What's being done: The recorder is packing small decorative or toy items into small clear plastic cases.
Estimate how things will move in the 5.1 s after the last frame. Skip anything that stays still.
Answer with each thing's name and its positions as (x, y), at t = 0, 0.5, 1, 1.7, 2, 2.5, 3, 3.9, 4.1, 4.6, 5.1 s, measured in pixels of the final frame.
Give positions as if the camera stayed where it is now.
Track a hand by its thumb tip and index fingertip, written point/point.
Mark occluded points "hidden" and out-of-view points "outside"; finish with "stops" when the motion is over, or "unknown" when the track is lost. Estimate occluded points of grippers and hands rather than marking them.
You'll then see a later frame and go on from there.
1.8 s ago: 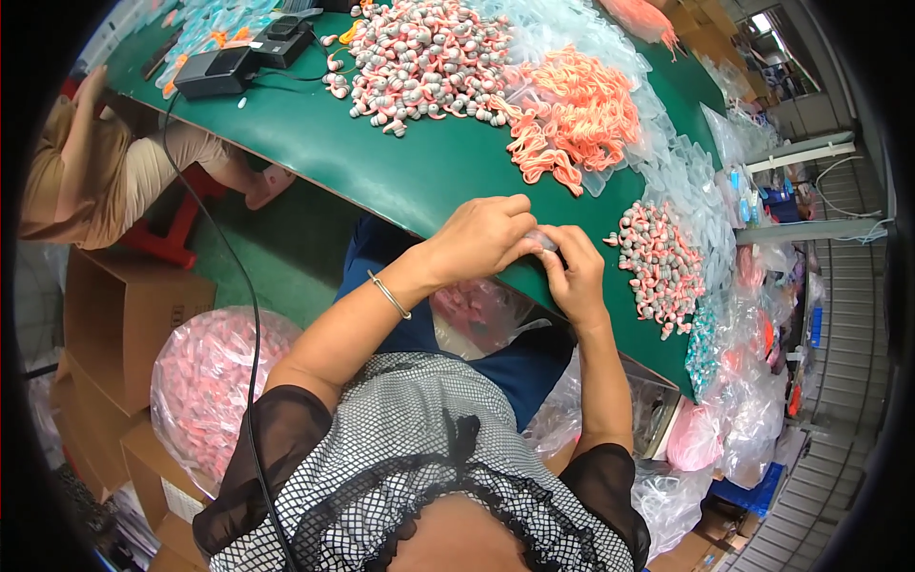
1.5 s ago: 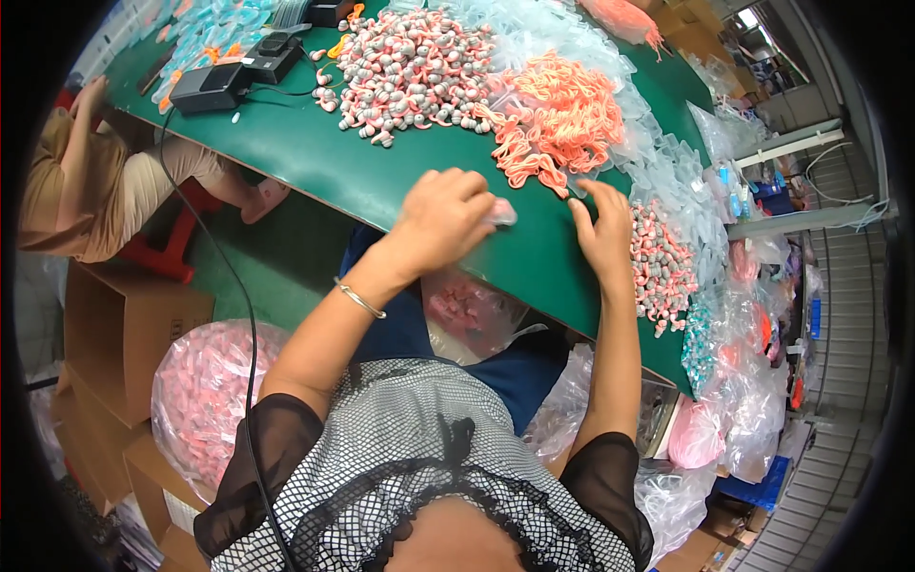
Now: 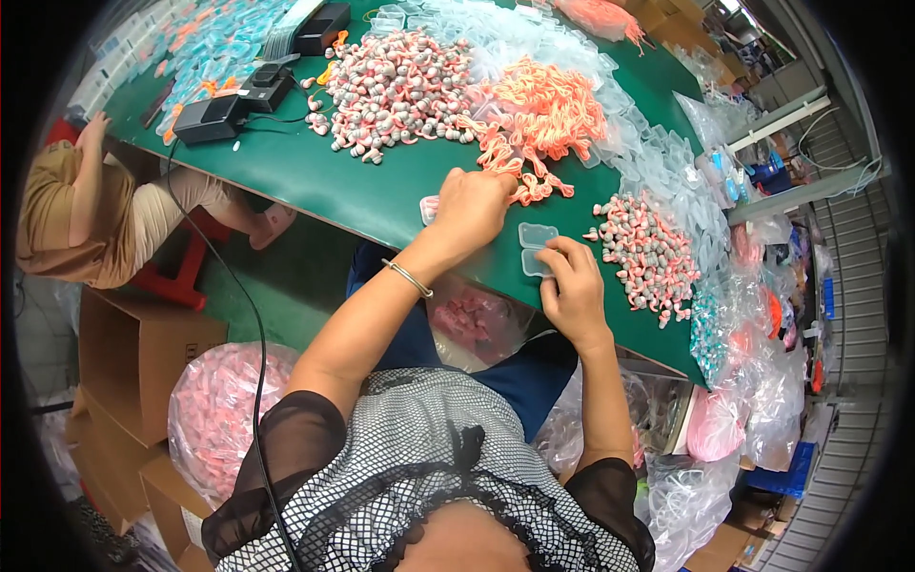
small clear plastic case: (538, 249) (530, 249) (530, 249) (530, 249) (530, 252) (534, 256) (534, 255) (536, 262) (538, 265) (531, 263) (503, 238)
gray and pink earplug: hidden hidden (483, 146) (533, 269) (527, 273) (527, 267) hidden hidden hidden hidden hidden
gray and pink earplug: hidden hidden (591, 234) (540, 273) (536, 275) (541, 271) hidden hidden hidden hidden hidden
coiled orange cord: hidden hidden hidden (559, 186) (559, 186) (557, 185) (536, 260) (534, 263) hidden hidden hidden
left hand: (505, 199)/(506, 195) (465, 143)/(464, 138) (479, 143)/(479, 140) (524, 274)/(526, 263) (528, 284)/(525, 265) (526, 287)/(528, 252) (523, 289)/(526, 249) (527, 288)/(528, 247) (526, 282)/(527, 254) (523, 274)/(511, 262) (496, 254)/(499, 222)
right hand: (551, 276)/(544, 253) (564, 266)/(558, 252) (602, 247)/(604, 233) (547, 274)/(545, 265) (540, 271)/(539, 262) (568, 193)/(570, 182) (555, 267)/(554, 259) (559, 253)/(557, 237) (551, 283)/(548, 257) (534, 275)/(536, 254) (574, 175)/(586, 156)

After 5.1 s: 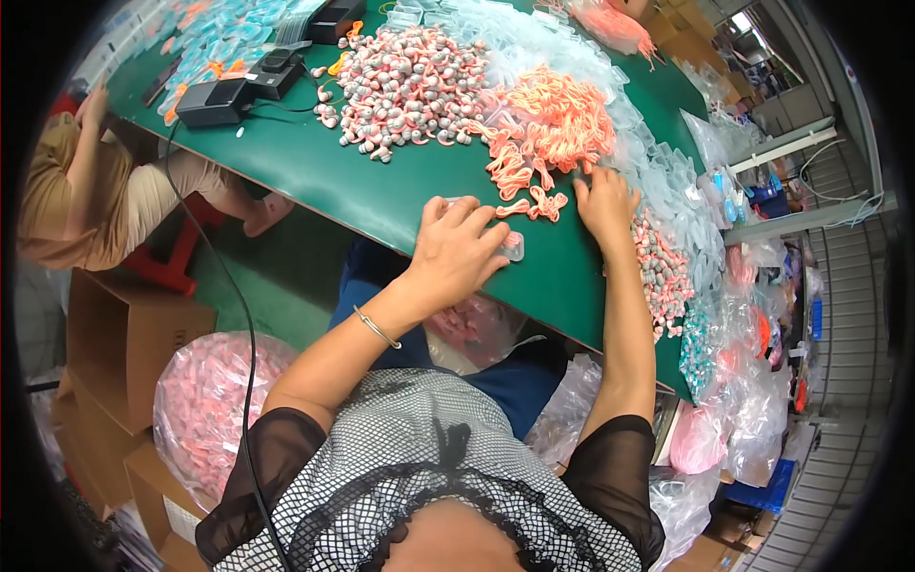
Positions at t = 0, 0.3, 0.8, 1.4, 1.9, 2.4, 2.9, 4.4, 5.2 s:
small clear plastic case: (452, 204) (428, 202) (386, 200) hidden hidden (402, 194) stops
small clear plastic case: (508, 246) (475, 226) (460, 220) (441, 211) stops
small clear plastic case: (582, 174) (572, 192) (560, 250) (541, 266) (541, 266) (541, 266) (545, 265) (535, 270) (536, 270)
gray and pink earplug: hidden hidden hidden hidden (596, 228) (541, 283) (540, 287) stops
left hand: (498, 261)/(504, 229) (467, 240)/(469, 210) (468, 221)/(475, 194) (449, 150)/(455, 147) (463, 134)/(460, 129) (520, 277)/(525, 272) (526, 285)/(529, 276) (521, 303)/(527, 265) (521, 301)/(528, 261)
right hand: (578, 185)/(592, 167) (564, 209)/(586, 179) (571, 267)/(572, 250) (601, 229)/(604, 217) (596, 229)/(600, 221) (540, 285)/(547, 280) (547, 285)/(549, 277) (559, 281)/(563, 273) (552, 282)/(550, 274)

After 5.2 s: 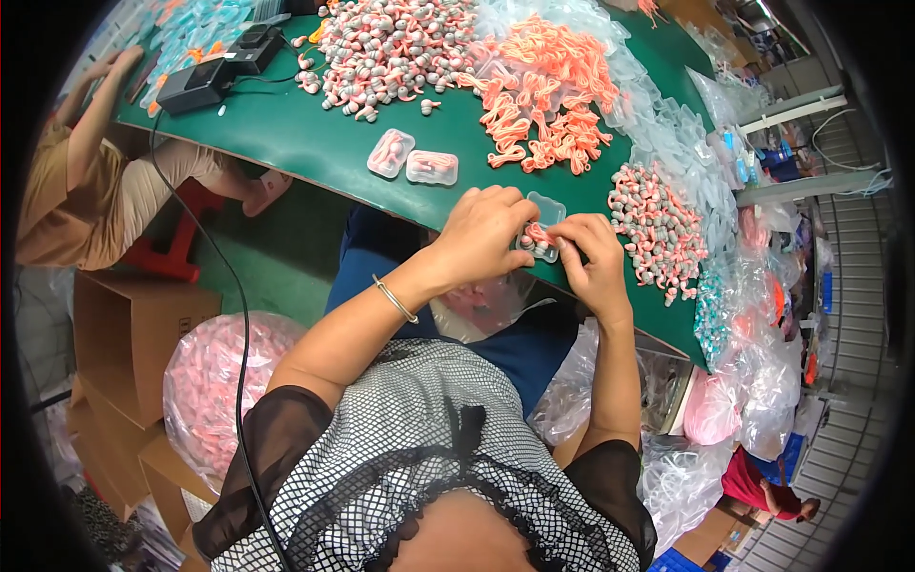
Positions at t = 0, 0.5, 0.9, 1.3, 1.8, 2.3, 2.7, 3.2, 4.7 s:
small clear plastic case: (542, 229) (543, 236) (544, 243) (522, 217) (512, 222) (508, 225) (511, 232) (515, 233) (524, 209)
bunch of empty clear cases: hidden hidden (672, 125) (672, 125) (623, 117) (606, 153) (594, 175) stops
left hand: (526, 261)/(532, 219) (532, 259)/(541, 212) (535, 252)/(529, 232) (512, 231)/(519, 205) (507, 240)/(512, 206) (502, 243)/(507, 210) (508, 248)/(511, 217) (509, 250)/(509, 219) (511, 228)/(520, 193)
right hand: (558, 240)/(556, 232) (563, 234)/(568, 216) (543, 251)/(547, 231) (657, 137)/(677, 117) (612, 103)/(632, 95) (620, 119)/(621, 98) (681, 130)/(700, 129) (652, 125)/(648, 112) (654, 124)/(653, 112)

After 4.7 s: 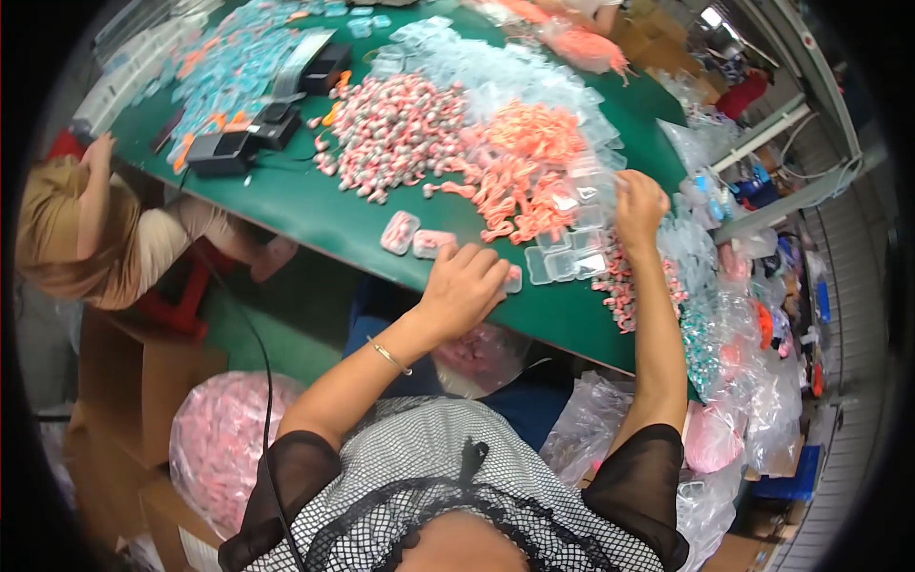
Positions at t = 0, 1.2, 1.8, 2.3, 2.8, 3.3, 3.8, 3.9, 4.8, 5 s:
small clear plastic case: (510, 279) (422, 227) hidden hidden hidden hidden hidden hidden hidden hidden
small clear plastic case: hidden (583, 286) (578, 288) (580, 287) (573, 304) (546, 312) stops
gray and pink earplug: (429, 189) (429, 189) (429, 189) (429, 189) (429, 189) (429, 189) (447, 216) (451, 222) (486, 277) (537, 315)
gray and pink earplug: hidden hidden hidden hidden hidden hidden hidden hidden (592, 294) (559, 326)
left hand: (500, 297)/(505, 266) (415, 246)/(413, 211) (470, 362)/(472, 356) (476, 350)/(479, 344) (502, 381)/(513, 372) (526, 285)/(527, 277) (435, 194)/(436, 181) (426, 198)/(424, 189) (479, 276)/(480, 268) (531, 314)/(535, 306)
right hand: (620, 186)/(618, 175) (579, 289)/(581, 275) (574, 286)/(578, 274) (574, 284)/(579, 271) (592, 291)/(598, 274) (551, 315)/(560, 297) (552, 315)/(558, 301) (557, 316)/(563, 303) (594, 299)/(599, 297) (565, 330)/(567, 325)

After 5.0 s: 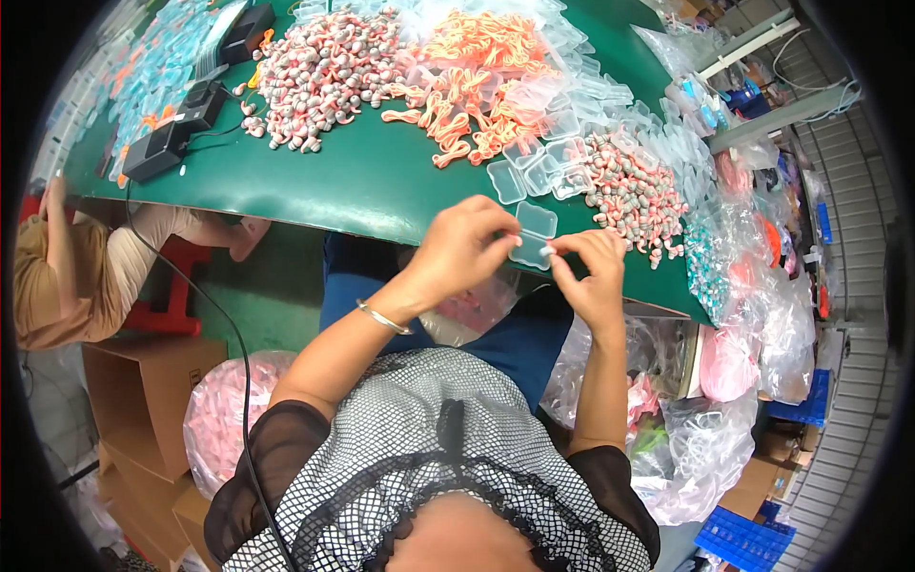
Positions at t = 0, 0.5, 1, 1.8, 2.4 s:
gray and pink earplug: (515, 240) (531, 253) hidden hidden hidden
gray and pink earplug: (548, 250) (541, 255) (538, 255) (531, 259) (531, 261)
coiled orange cord: (452, 154) (452, 154) (455, 155) (529, 239) (530, 247)
left hand: (511, 239)/(514, 230) (528, 258)/(532, 237) (521, 270)/(534, 237) (514, 268)/(525, 222) (516, 270)/(525, 223)
right hand: (554, 254)/(557, 248) (551, 253)/(550, 247) (472, 160)/(464, 144) (547, 247)/(550, 243) (554, 229)/(554, 213)

